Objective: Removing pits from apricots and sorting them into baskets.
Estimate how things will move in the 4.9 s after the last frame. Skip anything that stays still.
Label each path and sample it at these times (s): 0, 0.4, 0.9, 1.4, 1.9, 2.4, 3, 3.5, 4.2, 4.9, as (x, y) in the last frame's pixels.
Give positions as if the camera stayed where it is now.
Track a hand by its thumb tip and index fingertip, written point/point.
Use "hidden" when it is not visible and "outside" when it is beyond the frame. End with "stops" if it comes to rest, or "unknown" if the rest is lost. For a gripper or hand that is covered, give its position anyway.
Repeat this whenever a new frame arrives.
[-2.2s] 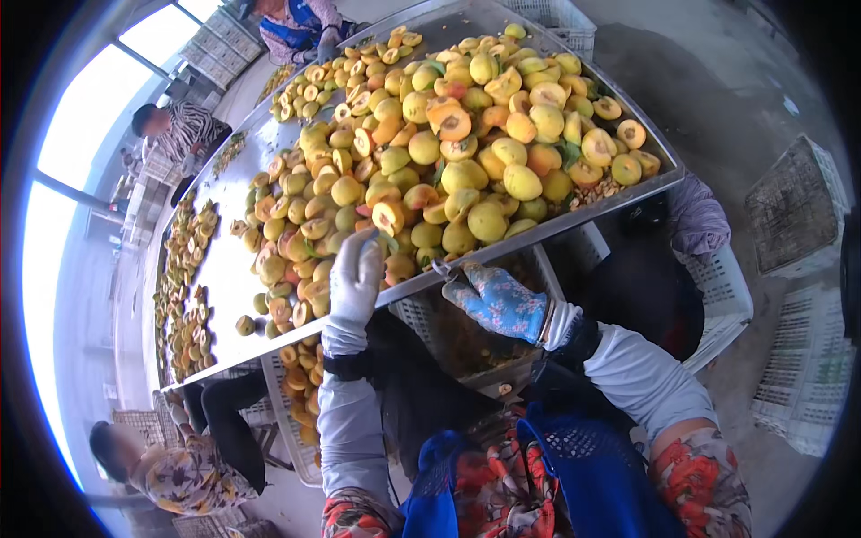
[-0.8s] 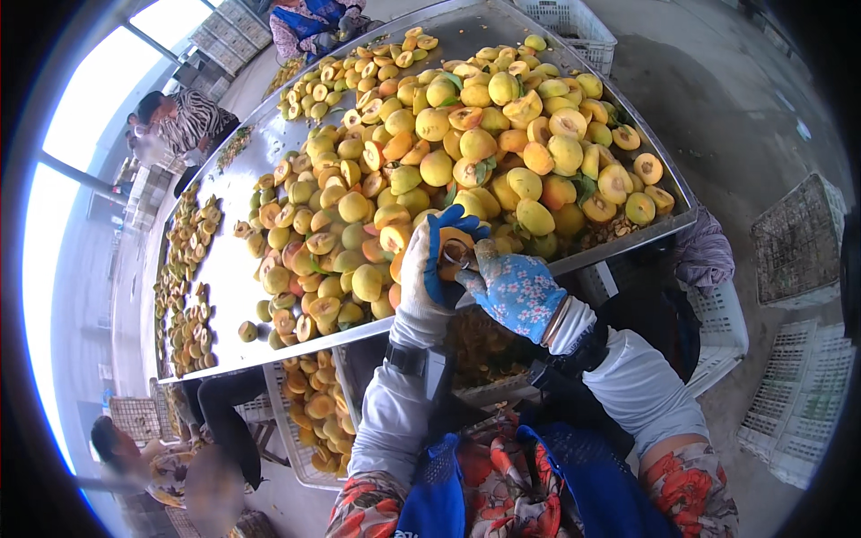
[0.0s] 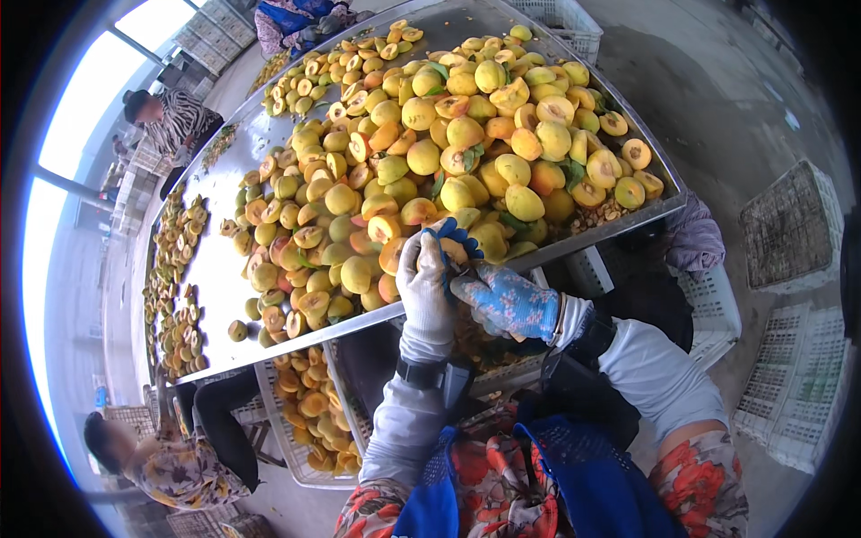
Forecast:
metal pitting tool with wooden handle: (464, 276) (464, 291) (458, 300) (451, 295) (453, 305) (440, 299) (482, 219) (497, 130) (444, 307) (448, 333)
orange apricot half: (452, 253) (457, 263) (453, 276) (445, 276) (440, 287) (437, 325) hidden hidden hidden hidden
yellow apricot half: hidden hidden hidden hidden hidden hidden hidden (513, 136) (420, 310) (428, 321)
left hand: (429, 233)/(452, 225) (432, 251)/(446, 232) (418, 265)/(448, 249) (402, 253)/(440, 241) (437, 266)/(448, 258) (426, 298)/(444, 293) (304, 370)/(297, 356) (402, 321)/(398, 296) (431, 309)/(408, 274) (404, 309)/(428, 290)
right hand: (456, 296)/(459, 291) (457, 293)/(465, 317) (456, 298)/(464, 330) (448, 309)/(456, 328) (451, 325)/(453, 302) (447, 324)/(442, 291) (485, 261)/(488, 226) (501, 153)/(504, 134) (442, 336)/(456, 304) (436, 352)/(449, 334)

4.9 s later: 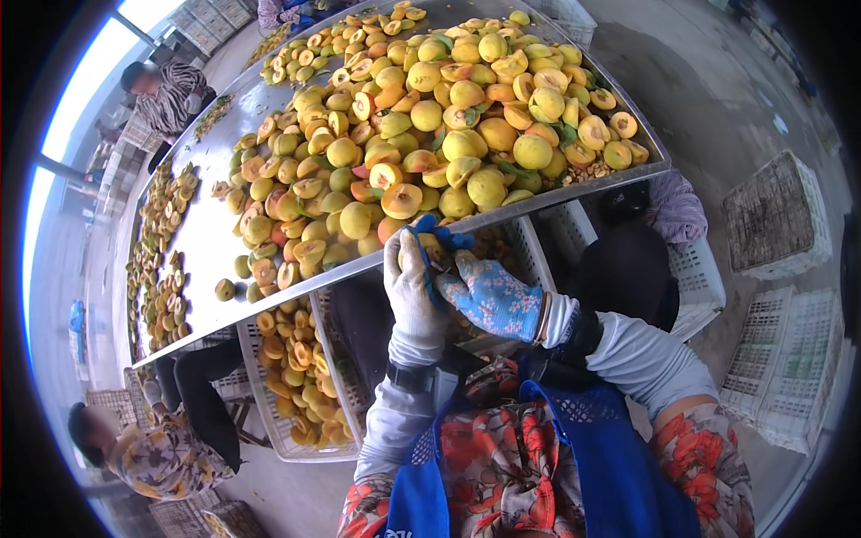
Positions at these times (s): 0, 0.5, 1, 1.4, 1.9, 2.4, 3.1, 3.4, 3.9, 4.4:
metal pitting tool with wooden handle: (449, 270) (451, 273) (450, 284) (461, 301) (450, 310) (456, 286) (501, 205) (575, 97) (490, 86) (416, 177)
yellow apricot half: (433, 250) (427, 252) (434, 258) (440, 258) (431, 252) (383, 266) hidden hidden hidden hidden
pale yellow apricot half: (593, 132) (593, 132) (593, 132) (593, 132) (593, 132) (593, 132) (593, 132) (575, 114) (468, 93) (400, 179)
left hand: (411, 236)/(433, 223) (423, 238)/(426, 222) (433, 246)/(430, 219) (412, 245)/(446, 239) (400, 241)/(437, 230) (348, 251)/(371, 231) (279, 361)/(274, 365) (266, 351)/(257, 353) (325, 240)/(308, 222) (401, 191)/(379, 160)
right hand: (438, 286)/(449, 274) (439, 287)/(439, 275) (437, 293)/(434, 308) (442, 278)/(452, 308) (432, 274)/(434, 307) (455, 292)/(452, 297) (500, 231)/(501, 211) (574, 119)/(573, 104) (482, 102)/(485, 93) (418, 199)/(412, 179)

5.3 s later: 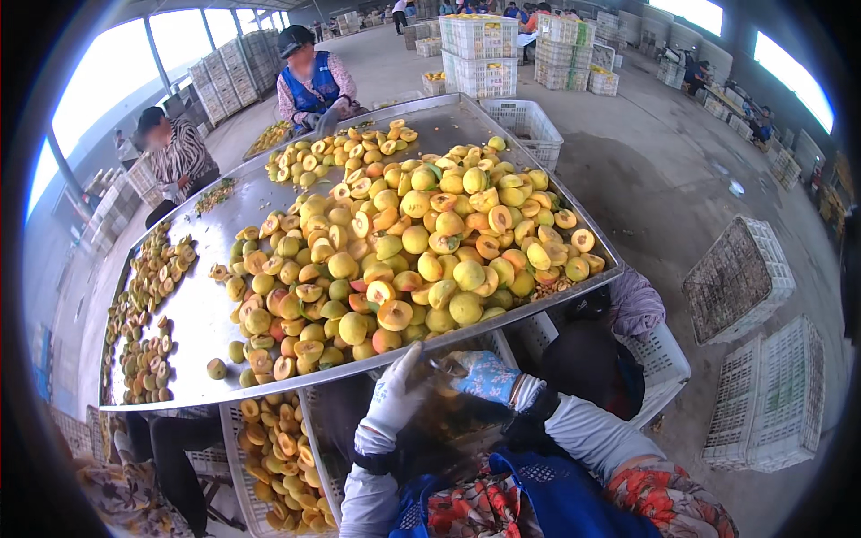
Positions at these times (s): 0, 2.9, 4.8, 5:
metal pitting tool with wooden handle: (443, 367) (405, 379) stops
left hand: (424, 380)/(421, 349) (443, 414)/(455, 390) (436, 419)/(447, 399) (440, 423)/(451, 398)
right hand: (447, 379)/(448, 362) (563, 317)/(539, 333) unknown

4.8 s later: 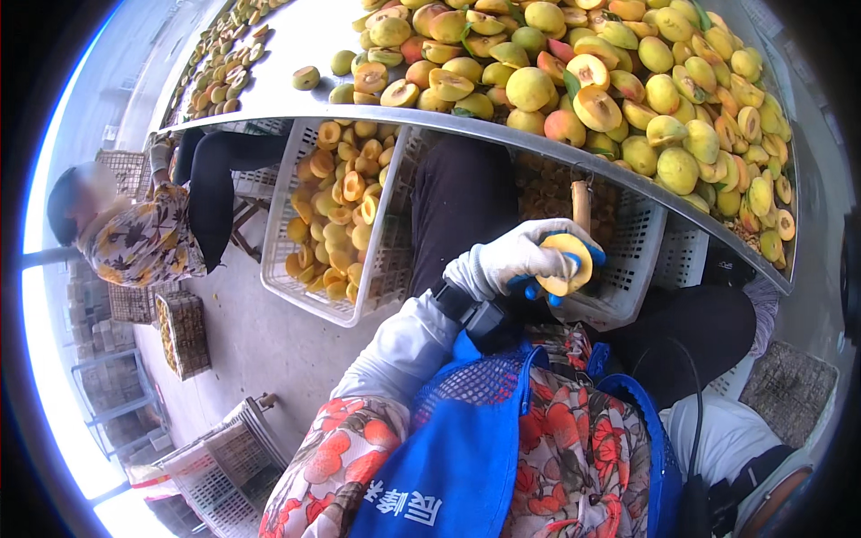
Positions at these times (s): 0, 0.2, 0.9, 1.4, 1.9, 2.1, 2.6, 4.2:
metal pitting tool with wooden handle: (581, 203) (581, 203) (609, 218) (585, 230) (583, 229) (586, 224) (588, 218) (583, 243)
pale yellow apricot half: (564, 264) (573, 269) (556, 208) (571, 213) (574, 209) (574, 196) (584, 197) (582, 208)
left hand: (569, 274)/(592, 256) (570, 282)/(597, 257) (539, 165)/(575, 182) (563, 178)/(583, 178) (566, 177)/(584, 179) (569, 172)/(580, 168) (570, 170)/(586, 163) (582, 178)/(596, 178)

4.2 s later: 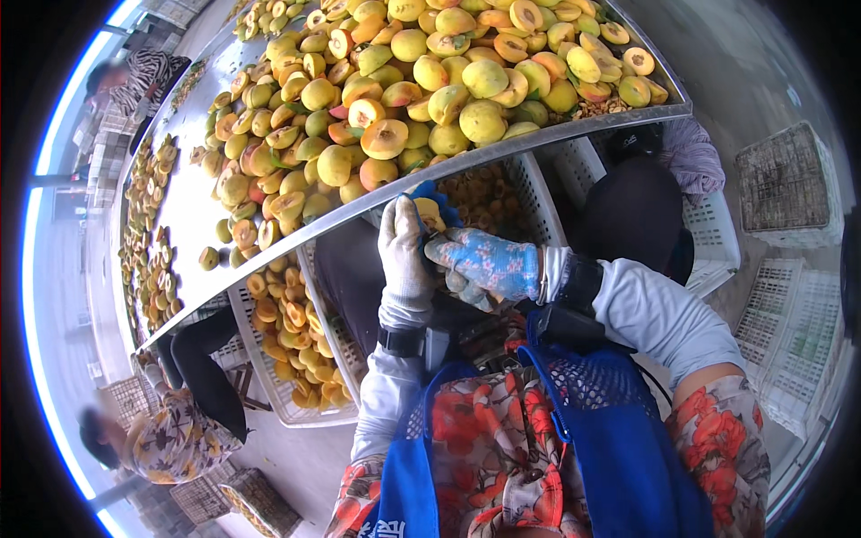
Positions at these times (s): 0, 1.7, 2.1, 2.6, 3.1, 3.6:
metal pitting tool with wooden handle: (441, 246) (484, 208) (475, 232) (447, 241) (432, 160) (440, 164)
orange apricot half: hidden hidden hidden (266, 163) (400, 179) (409, 205)
left hand: (404, 199)/(426, 185) (323, 16)/(308, 17) (428, 32)/(418, 31) (280, 161)/(260, 155) (422, 208)/(389, 164) (394, 191)/(403, 187)
right hand: (431, 259)/(438, 269) (482, 223)/(492, 221) (493, 244)/(485, 243) (464, 256)/(466, 245) (430, 184)/(425, 188) (440, 196)/(442, 173)

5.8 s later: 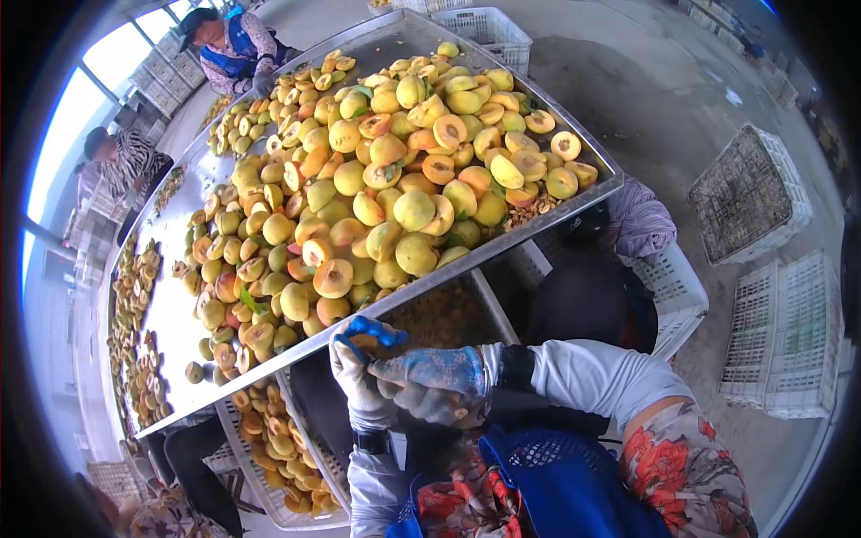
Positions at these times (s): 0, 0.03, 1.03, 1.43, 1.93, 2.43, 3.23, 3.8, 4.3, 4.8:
metal pitting tool with wooden handle: (390, 369) (390, 367) (451, 112) (422, 191) (376, 344) (386, 356) (381, 374) (392, 401) (407, 355) (423, 193)
orange apricot half: (449, 130) (449, 130) (432, 115) (372, 303) (355, 344) (353, 351) (355, 358) (363, 366) (363, 354) hidden
left hand: (337, 344)/(364, 323) (335, 344)/(365, 322) (328, 358)/(312, 337) (369, 324)/(364, 298) (313, 330)/(342, 304) (333, 350)/(348, 323) (346, 357)/(349, 331) (342, 379)/(360, 338) (317, 344)/(351, 314) (267, 394)/(252, 383)
right hand: (384, 362)/(395, 386) (384, 361)/(395, 385) (431, 143)/(449, 105) (377, 340)/(339, 288) (382, 369)/(391, 344) (383, 381)/(384, 358) (367, 391)/(366, 391) (381, 388)/(391, 419) (408, 374)/(421, 370) (411, 240)/(419, 206)

